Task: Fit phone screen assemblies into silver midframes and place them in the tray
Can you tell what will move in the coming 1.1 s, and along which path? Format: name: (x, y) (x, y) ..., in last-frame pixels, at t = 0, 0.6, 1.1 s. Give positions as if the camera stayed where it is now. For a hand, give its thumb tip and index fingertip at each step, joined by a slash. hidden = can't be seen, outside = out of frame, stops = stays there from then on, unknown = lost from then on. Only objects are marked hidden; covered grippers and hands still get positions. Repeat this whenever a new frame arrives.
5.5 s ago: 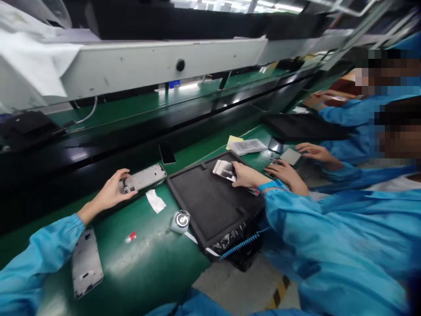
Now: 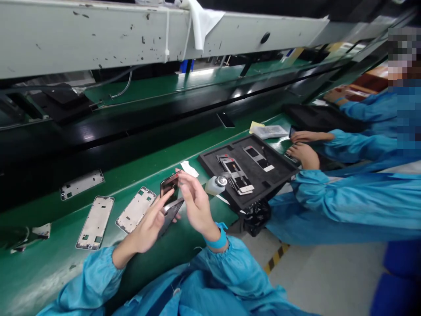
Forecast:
silver midframe: (170, 216) (137, 203) (145, 222)
phone screen assembly: (170, 188) (137, 167) (156, 182)
left hand: (163, 211)/(172, 191) (118, 182)/(151, 183) (107, 186)/(157, 194)
right hand: (184, 185)/(178, 178) (174, 186)/(179, 194) (183, 186)/(170, 190)

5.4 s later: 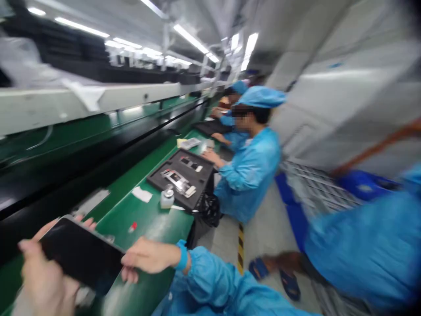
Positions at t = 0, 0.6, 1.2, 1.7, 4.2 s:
silver midframe: hidden (87, 294) hidden hidden (90, 241)
phone screen assembly: (83, 255) (78, 244) (122, 174) (134, 172) (136, 161)
left hand: (22, 230)/(63, 217) outside/(43, 221) (100, 157)/(112, 158) (130, 159)/(125, 159) (52, 249)/(97, 218)
right hand: (119, 265)/(125, 283) (107, 263)/(113, 283) (183, 186)/(177, 195) (180, 193)/(189, 188) unknown

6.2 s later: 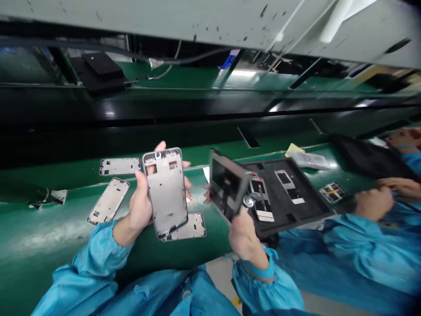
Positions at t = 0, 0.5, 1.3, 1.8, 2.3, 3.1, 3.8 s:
silver midframe: (166, 193) (157, 178) (165, 185) (161, 183) hidden hidden hidden
phone screen assembly: hidden (196, 200) (176, 177) (164, 173) (171, 217) (160, 191) (171, 170)
left hand: (138, 165)/(165, 142) (135, 158)/(144, 134) (160, 181)/(157, 150) (165, 180)/(162, 149) (173, 180)/(194, 189) (144, 151)/(163, 156) (158, 131)/(192, 137)

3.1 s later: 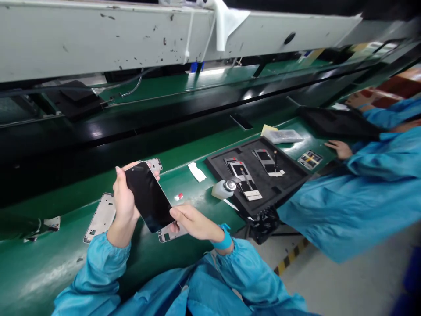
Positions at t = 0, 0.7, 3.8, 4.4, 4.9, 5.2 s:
silver midframe: (100, 219) (100, 219) (198, 171) (173, 188) (168, 187) (177, 196)
phone screen assembly: (149, 197) (174, 177) (221, 129) stops
phone screen assembly: (245, 180) (245, 180) (225, 174) (205, 155) (208, 153) (189, 159)
left hand: (117, 163)/(138, 164) (120, 145)/(154, 143) (201, 151)/(204, 152) (132, 186)/(153, 182) (156, 170)/(178, 169) (168, 192)/(188, 188)
right hand: (168, 208)/(176, 230) (172, 221)/(169, 224) (219, 178)/(209, 182) (208, 156)/(202, 156) (214, 152)/(201, 160) (201, 170)/(189, 171)

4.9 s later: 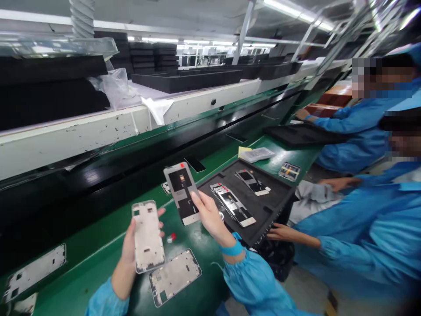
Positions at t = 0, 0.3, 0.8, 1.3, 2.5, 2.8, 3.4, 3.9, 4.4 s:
silver midframe: (148, 235) (154, 245) (173, 238) (111, 224) (128, 230) (123, 230) (123, 231) (133, 235) hidden
phone screen assembly: (183, 192) (165, 202) (169, 208) (113, 190) (164, 231) (165, 237) (154, 233) (136, 223) (149, 256)
left hand: (138, 217)/(161, 211) (143, 243)/(168, 232) (187, 267)/(172, 208) (109, 229)/(126, 202) (102, 221)/(111, 193) (101, 225)/(106, 196) (112, 231)/(111, 203) (134, 234)/(126, 207) (128, 218)/(155, 218)
right hand: (186, 192)/(180, 199) (178, 211)/(171, 212) (174, 200)/(174, 193) (170, 228)/(176, 233) (171, 255)/(159, 223) (172, 265)/(160, 230) (159, 273)/(152, 225) (137, 261)/(139, 217) (158, 212)/(148, 231)

